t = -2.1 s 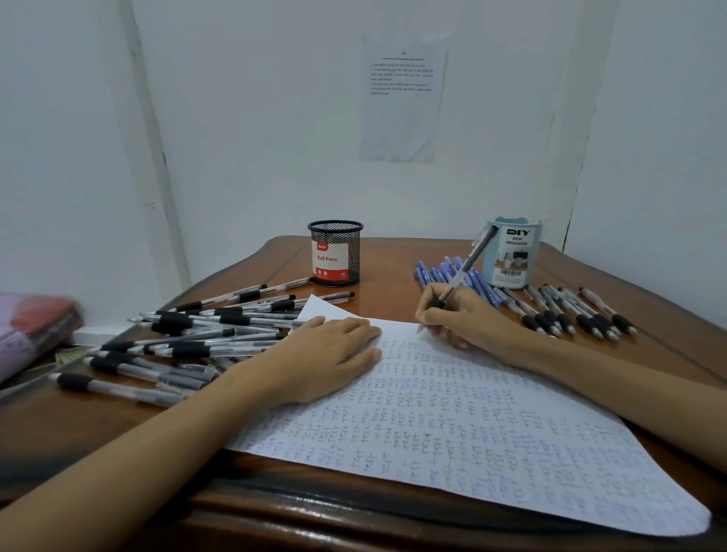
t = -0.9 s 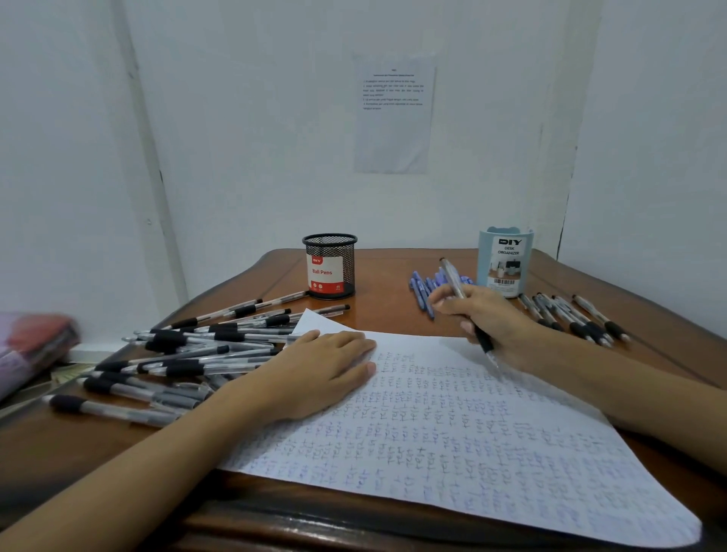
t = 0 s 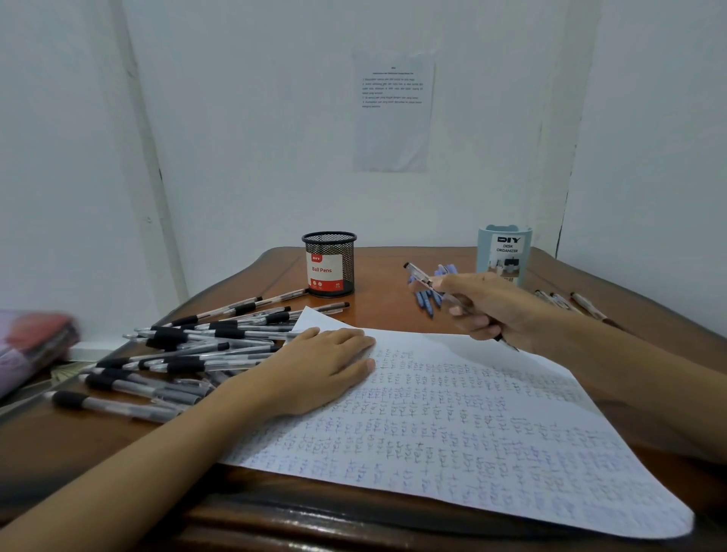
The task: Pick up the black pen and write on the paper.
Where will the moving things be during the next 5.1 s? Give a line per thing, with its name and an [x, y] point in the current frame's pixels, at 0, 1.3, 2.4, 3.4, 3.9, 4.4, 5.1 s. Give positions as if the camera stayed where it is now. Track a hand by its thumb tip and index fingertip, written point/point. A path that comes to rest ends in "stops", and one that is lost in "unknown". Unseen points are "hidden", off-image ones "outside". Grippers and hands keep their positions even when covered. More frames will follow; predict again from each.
clear pen with black grip: [457, 303] [540, 298] hidden hidden hidden hidden hidden
clear pen with black grip: hidden hidden hidden [436, 327] [433, 320] [461, 293] [450, 296]
left hand: [377, 358]/[384, 331] [382, 358]/[384, 330] [321, 400]/[339, 376] [324, 404]/[355, 369] stops
right hand: [430, 280]/[413, 294] [523, 273]/[526, 271] [291, 342]/[287, 335] [415, 296]/[407, 282] [409, 297]/[407, 288] [423, 287]/[411, 299] [398, 314]/[433, 328]

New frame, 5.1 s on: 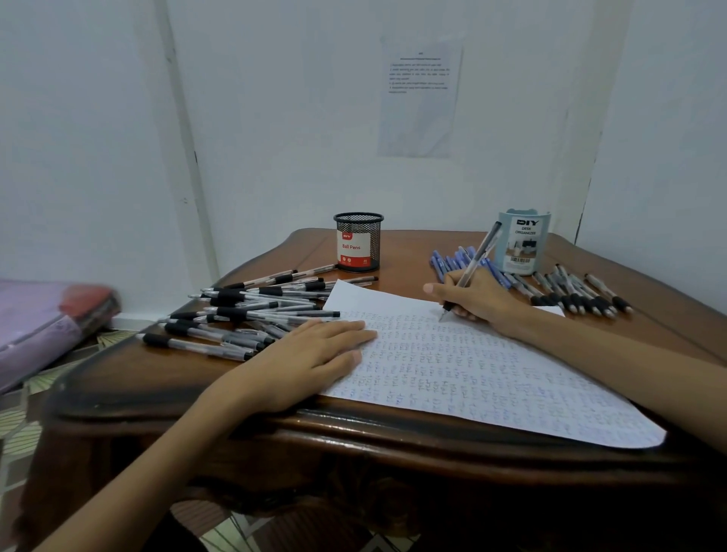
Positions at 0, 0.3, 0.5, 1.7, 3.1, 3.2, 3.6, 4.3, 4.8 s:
clear pen with black grip: [470, 270] [470, 268] [469, 270] [472, 266] [531, 267] [546, 273] hidden hidden hidden
clear pen with black grip: hidden hidden hidden hidden hidden hidden hidden [345, 281] [390, 232]
right hand: [423, 285]/[454, 297] [434, 291]/[457, 296] [429, 287]/[455, 298] [434, 283]/[459, 293] [522, 257]/[531, 250] [527, 271]/[544, 259] [524, 249]/[528, 235] [359, 277]/[347, 266] [405, 245]/[400, 237]

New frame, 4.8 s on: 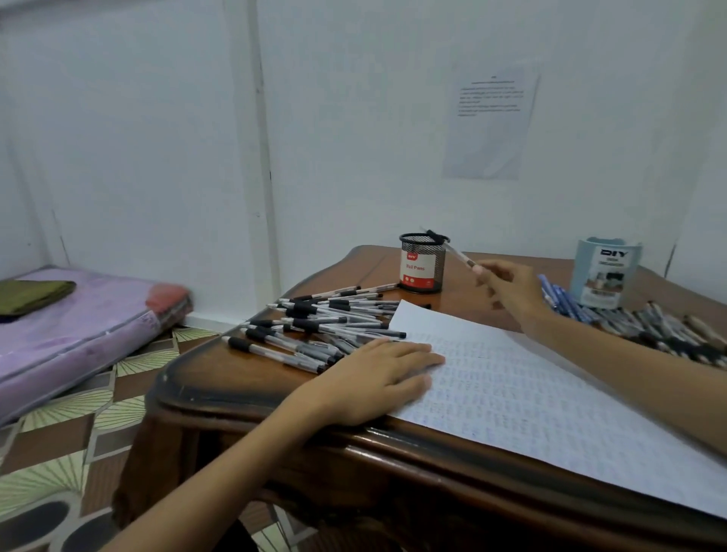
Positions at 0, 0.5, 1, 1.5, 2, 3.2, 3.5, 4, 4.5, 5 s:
clear pen with black grip: [459, 255] [537, 325] [544, 322] [541, 333] [550, 310] [555, 302] stops
right hand: [475, 270]/[470, 261] [555, 274]/[545, 298] [554, 284]/[545, 304] [525, 309]/[524, 302] [526, 310]/[528, 297] [500, 318]/[534, 330] [508, 319]/[537, 330] [510, 316]/[538, 326] [513, 318]/[540, 326] [528, 276]/[539, 318]

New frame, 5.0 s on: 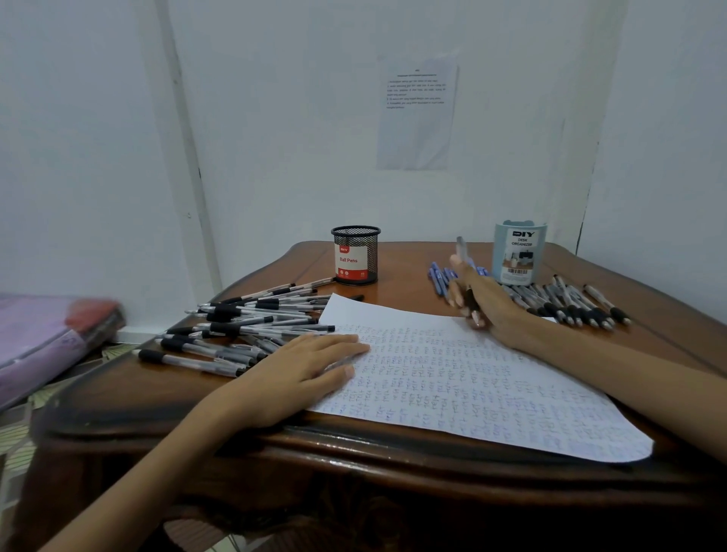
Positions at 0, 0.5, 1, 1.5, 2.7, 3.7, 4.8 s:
clear pen with black grip: [468, 282] [463, 298] [461, 297] hidden hidden hidden hidden
right hand: [445, 260]/[457, 299] [449, 284]/[424, 294] [438, 283]/[431, 298] [520, 286]/[536, 267] [278, 159]/[272, 164] [320, 216]/[324, 220] [510, 287]/[516, 275]

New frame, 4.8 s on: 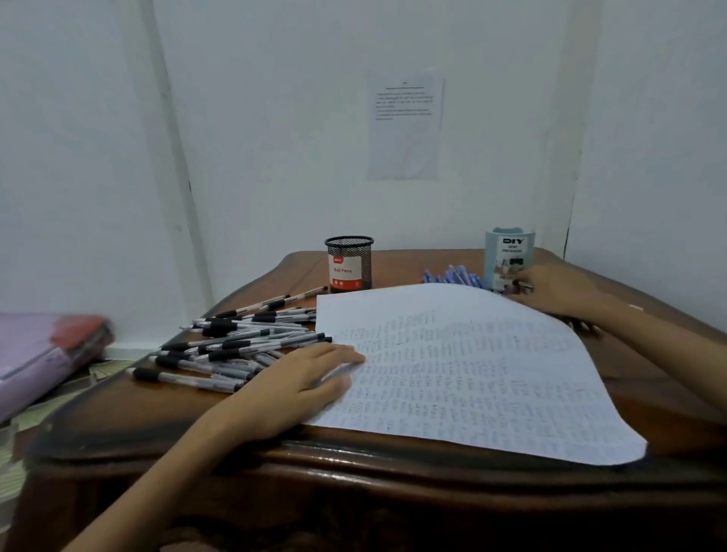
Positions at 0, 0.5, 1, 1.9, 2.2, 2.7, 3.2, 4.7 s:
clear pen with black grip: hidden hidden hidden [593, 303] [563, 293] [517, 278] [473, 263] [463, 291]

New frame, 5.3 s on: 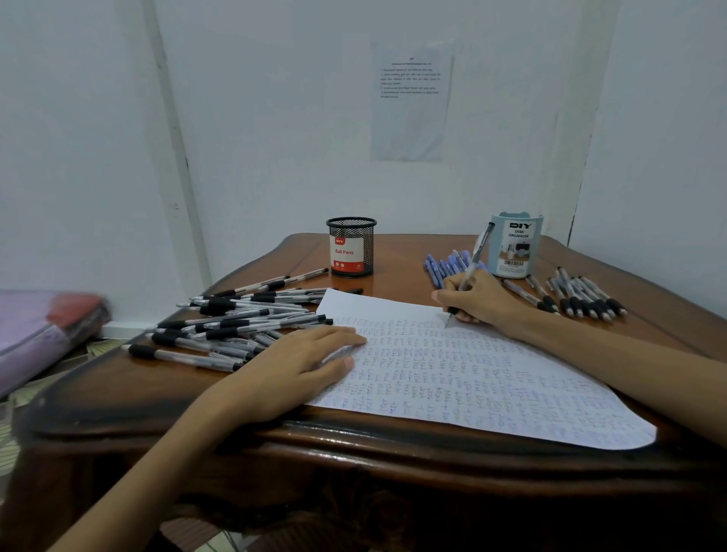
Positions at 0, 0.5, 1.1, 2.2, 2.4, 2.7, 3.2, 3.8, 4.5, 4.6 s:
clear pen with black grip: [469, 273] [471, 269] [477, 263] [453, 287] [449, 288] [479, 302] [508, 303] hidden hidden hidden
dark green-black pen: [334, 291] [334, 291] [334, 291] [334, 291] [334, 291] [334, 291] [334, 291] [334, 291] [407, 251] [445, 247]
right hand: [432, 292]/[453, 304] [438, 294]/[455, 300] [431, 268]/[454, 293] [428, 264]/[423, 294] [427, 270]/[421, 298] [454, 293]/[469, 305] [474, 290]/[492, 267] [389, 271]/[383, 268] [420, 215]/[423, 223] [463, 208]/[461, 218]

